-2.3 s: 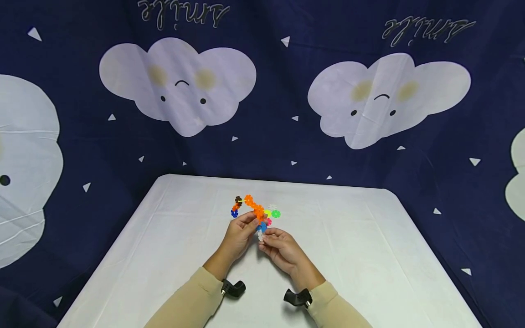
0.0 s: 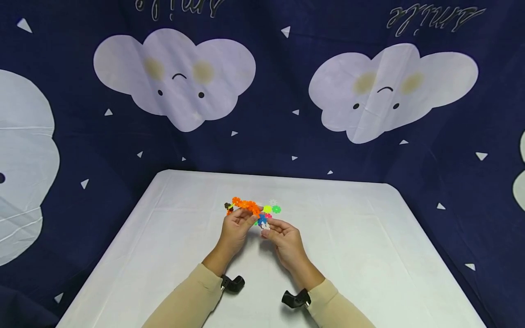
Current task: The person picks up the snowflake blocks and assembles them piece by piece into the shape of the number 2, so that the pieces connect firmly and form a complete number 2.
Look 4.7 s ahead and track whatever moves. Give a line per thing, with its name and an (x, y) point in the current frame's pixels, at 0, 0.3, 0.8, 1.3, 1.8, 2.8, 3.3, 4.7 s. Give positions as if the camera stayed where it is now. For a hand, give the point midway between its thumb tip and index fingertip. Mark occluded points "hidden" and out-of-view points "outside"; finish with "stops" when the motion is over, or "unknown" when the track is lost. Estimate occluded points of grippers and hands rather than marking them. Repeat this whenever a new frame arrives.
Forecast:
multicolored snowflake block chain: (251, 206) (251, 205) (253, 206) (255, 202) (257, 203) (267, 205) (265, 207) (252, 199)
white snowflake block: (265, 225) (265, 225) (266, 225) (267, 223) (264, 225) (268, 226) (266, 225) (258, 217)
left hand: (257, 216) (258, 215) (260, 216) (260, 215) (262, 215) (268, 225) (267, 224) (258, 218)

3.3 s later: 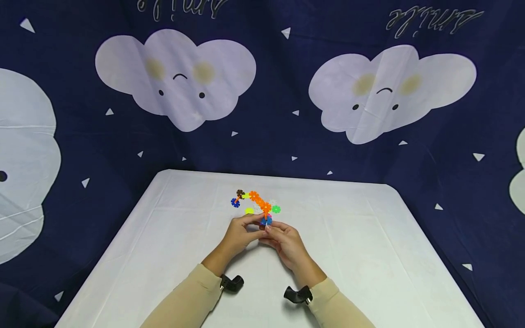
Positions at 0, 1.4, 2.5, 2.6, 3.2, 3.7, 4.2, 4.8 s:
multicolored snowflake block chain: (265, 207) (252, 199) (246, 195) (246, 195) (246, 196) (251, 198) stops
white snowflake block: (266, 225) (258, 216) (255, 216) (255, 216) (255, 216) (257, 217) stops
left hand: (267, 224) (257, 218) (254, 213) (254, 213) (254, 215) (258, 217) stops

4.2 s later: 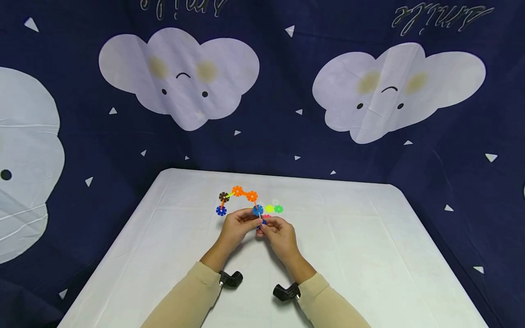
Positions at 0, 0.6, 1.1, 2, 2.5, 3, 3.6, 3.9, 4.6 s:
multicolored snowflake block chain: (252, 196) (255, 196) (256, 194) (244, 188) stops
white snowflake block: (260, 215) (262, 216) (260, 215) (248, 206) (251, 208) (251, 208) (253, 208) stops
dark blue snowflake block: (262, 223) (263, 223) (262, 224) (255, 218) (252, 215) (253, 216) (256, 217) stops
pink snowflake block: (267, 217) (267, 217) (267, 217) (267, 217) (269, 219) (260, 223) (257, 225) stops
left hand: (261, 217) (263, 219) (262, 217) (250, 208) (253, 210) (253, 209) (254, 212) (253, 212) (258, 211)

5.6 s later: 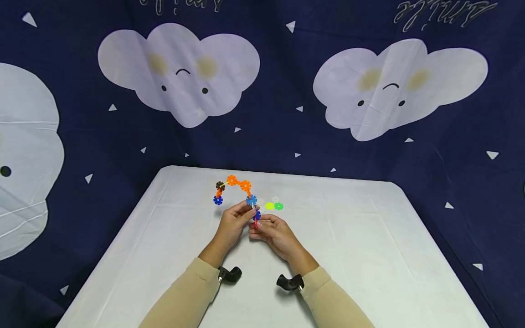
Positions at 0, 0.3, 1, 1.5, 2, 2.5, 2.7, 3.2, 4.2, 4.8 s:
multicolored snowflake block chain: (245, 186) (245, 186) (249, 188) (253, 189) (252, 188) (244, 184) (240, 182) (235, 183) (237, 184) (242, 185)

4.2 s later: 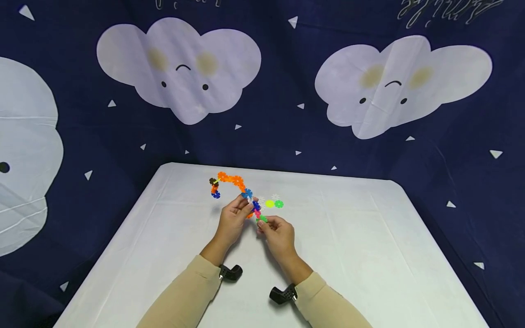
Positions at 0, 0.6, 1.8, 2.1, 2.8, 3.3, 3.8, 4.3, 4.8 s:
multicolored snowflake block chain: (238, 181) (242, 183) (259, 174) (259, 176) (258, 176) (254, 174) (255, 176) (257, 177) (258, 180)
white snowflake block: (251, 200) (255, 201) (262, 198) (263, 199) (262, 199) (257, 196) (259, 198) (261, 201) (260, 202)
green snowflake block: (279, 203) (279, 203) (279, 203) (279, 203) (279, 203) (279, 203) (279, 203) (276, 216) (268, 217)
left hand: (253, 200) (257, 204) (264, 210) (264, 211) (263, 209) (260, 207) (260, 209) stops
right hand: (260, 222) (259, 223) (262, 221) (262, 221) (262, 222) (279, 212) (279, 204) (278, 212) (271, 216)

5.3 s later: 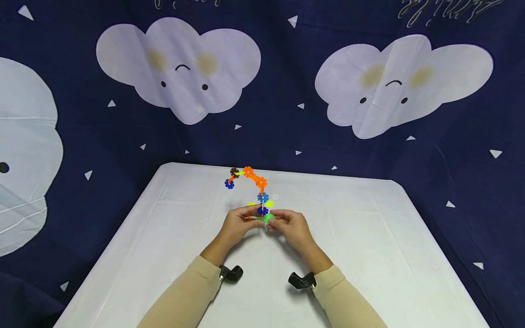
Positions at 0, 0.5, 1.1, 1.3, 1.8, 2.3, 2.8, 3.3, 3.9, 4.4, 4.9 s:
multicolored snowflake block chain: (261, 182) (264, 183) (267, 188) (264, 184) (263, 186) (259, 184) (268, 186) (275, 184) (281, 188) (273, 186) (272, 186)
right hand: (270, 217) (270, 221) (269, 221) (268, 220) (270, 219) (270, 219) (268, 223) (269, 220) (268, 221) (276, 212) (271, 207)

